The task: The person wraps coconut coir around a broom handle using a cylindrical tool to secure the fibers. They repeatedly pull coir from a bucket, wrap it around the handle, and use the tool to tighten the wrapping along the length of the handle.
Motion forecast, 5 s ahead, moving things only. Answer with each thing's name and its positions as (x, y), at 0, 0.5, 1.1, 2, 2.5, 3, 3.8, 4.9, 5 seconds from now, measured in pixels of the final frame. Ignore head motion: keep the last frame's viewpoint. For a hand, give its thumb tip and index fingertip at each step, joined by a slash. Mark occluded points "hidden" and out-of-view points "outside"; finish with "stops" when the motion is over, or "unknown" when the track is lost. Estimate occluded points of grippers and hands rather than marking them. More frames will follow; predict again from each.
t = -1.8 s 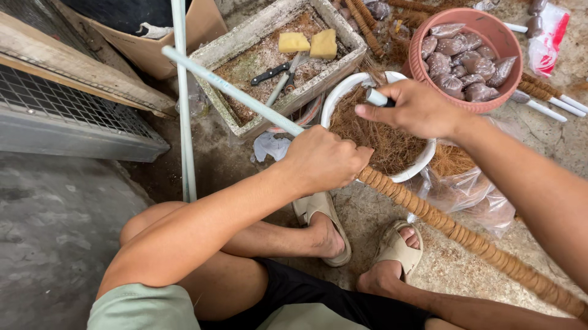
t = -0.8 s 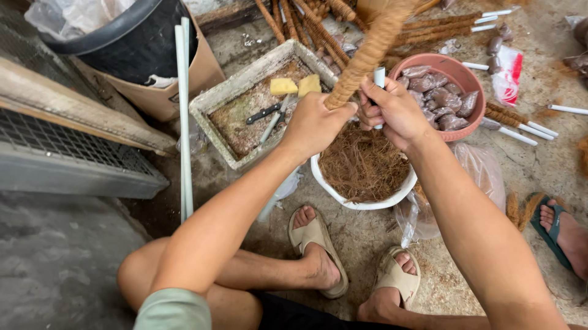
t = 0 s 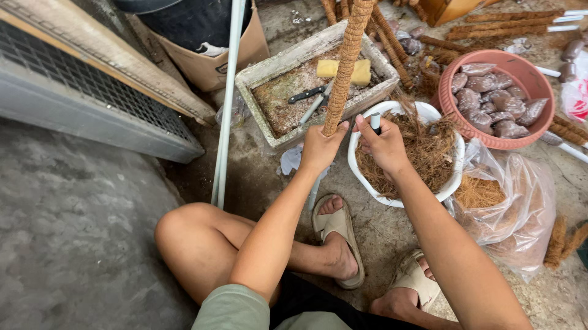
coir-wrapped pale pipe pole: (337, 101) (336, 107) (343, 102) (421, 194) (387, 192) (396, 68) (357, 76) (338, 89) (343, 90)
short pipe tool with black thread: (376, 126) (384, 123) (388, 144) (417, 123) (391, 135) (407, 95) (395, 93) (371, 98) (377, 101)
left hand: (346, 125)/(336, 143) (345, 130)/(338, 148) (347, 124)/(340, 144) (396, 175)/(390, 172) (361, 154)/(365, 153) (371, 92)/(364, 94) (364, 96)/(360, 116) (353, 113)/(341, 128) (355, 113)/(344, 128)
right hand: (359, 120)/(358, 134) (368, 115)/(363, 125) (368, 145)/(380, 161) (395, 133)/(410, 133) (369, 135)/(379, 149) (395, 80)/(404, 91) (381, 83)/(383, 100) (359, 88)/(358, 104) (365, 90)/(362, 105)

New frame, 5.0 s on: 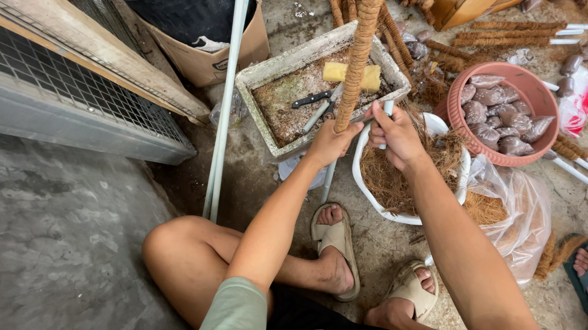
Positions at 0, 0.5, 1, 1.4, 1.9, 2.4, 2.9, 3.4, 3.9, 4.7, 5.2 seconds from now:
coir-wrapped pale pipe pole: (349, 99) (369, 94) (447, 113) (438, 220) (409, 205) (460, 97) (547, 65) (413, 73) (386, 101) (358, 97) (344, 112)
short pipe tool with black thread: (387, 115) (418, 130) (391, 168) (454, 126) (422, 158) (468, 130) (552, 131) (418, 138) (397, 145) (375, 145) (390, 136)
left hand: (361, 125)/(348, 140) (371, 118)/(361, 136) (413, 127)/(399, 137) (417, 194)/(404, 194) (402, 164)/(392, 162) (437, 110)/(424, 106) (529, 89)/(492, 89) (395, 121)/(396, 123) (370, 133)/(378, 132) (372, 117)/(373, 134) (363, 136)/(362, 134)
right hand: (375, 103)/(370, 118) (407, 125)/(408, 142) (394, 177)/(409, 169) (433, 132)/(445, 131) (405, 158)/(404, 168) (457, 113)/(446, 128) (530, 109)/(516, 83) (405, 131)/(399, 133) (371, 138)/(376, 135) (355, 146)/(363, 154) (371, 133)/(373, 142)

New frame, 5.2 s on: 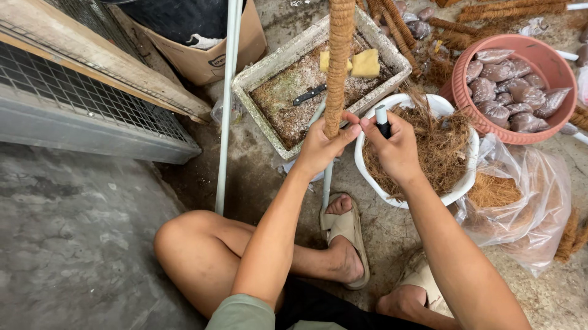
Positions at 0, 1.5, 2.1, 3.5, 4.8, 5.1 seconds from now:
coir-wrapped pale pipe pole: (335, 103) (369, 90) (415, 166) (419, 87) (364, 87) (430, 83)
short pipe tool with black thread: (383, 124) (399, 148) (404, 123) (415, 125) (415, 134) (510, 114)
left hand: (356, 126)/(356, 124) (369, 112)/(363, 133) (386, 157)/(381, 159) (405, 125)/(386, 135) (349, 89)/(380, 128) (412, 97)/(416, 136)
right hand: (364, 123)/(367, 131) (378, 149)/(382, 157) (394, 136)/(398, 124) (404, 119)/(404, 123) (392, 138)/(388, 140) (484, 107)/(481, 124)

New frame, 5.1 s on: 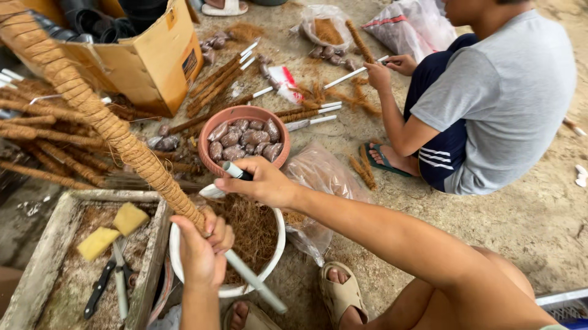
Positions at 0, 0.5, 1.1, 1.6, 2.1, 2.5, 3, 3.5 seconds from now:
coir-wrapped pale pipe pole: (175, 195) (260, 178) (287, 188) (282, 188) (281, 184) (279, 188) (268, 176) (272, 175)
short pipe tool with black thread: (239, 172) (309, 186) (328, 200) (319, 196) (316, 198) (311, 198) (311, 192) (314, 193)
left hand: (171, 216)/(207, 231) (284, 201)/(283, 214) (303, 209)/(306, 215) (299, 208)/(303, 209) (299, 204)/(304, 208) (297, 204)/(299, 215) (292, 198)/(295, 208) (295, 198)/(297, 209)
right hand: (219, 183)/(232, 191) (292, 194)/(300, 201) (313, 209)/(327, 215) (305, 205)/(314, 210) (300, 209)/(305, 212) (301, 209)/(302, 205) (301, 202)/(301, 200) (304, 204)/(305, 202)

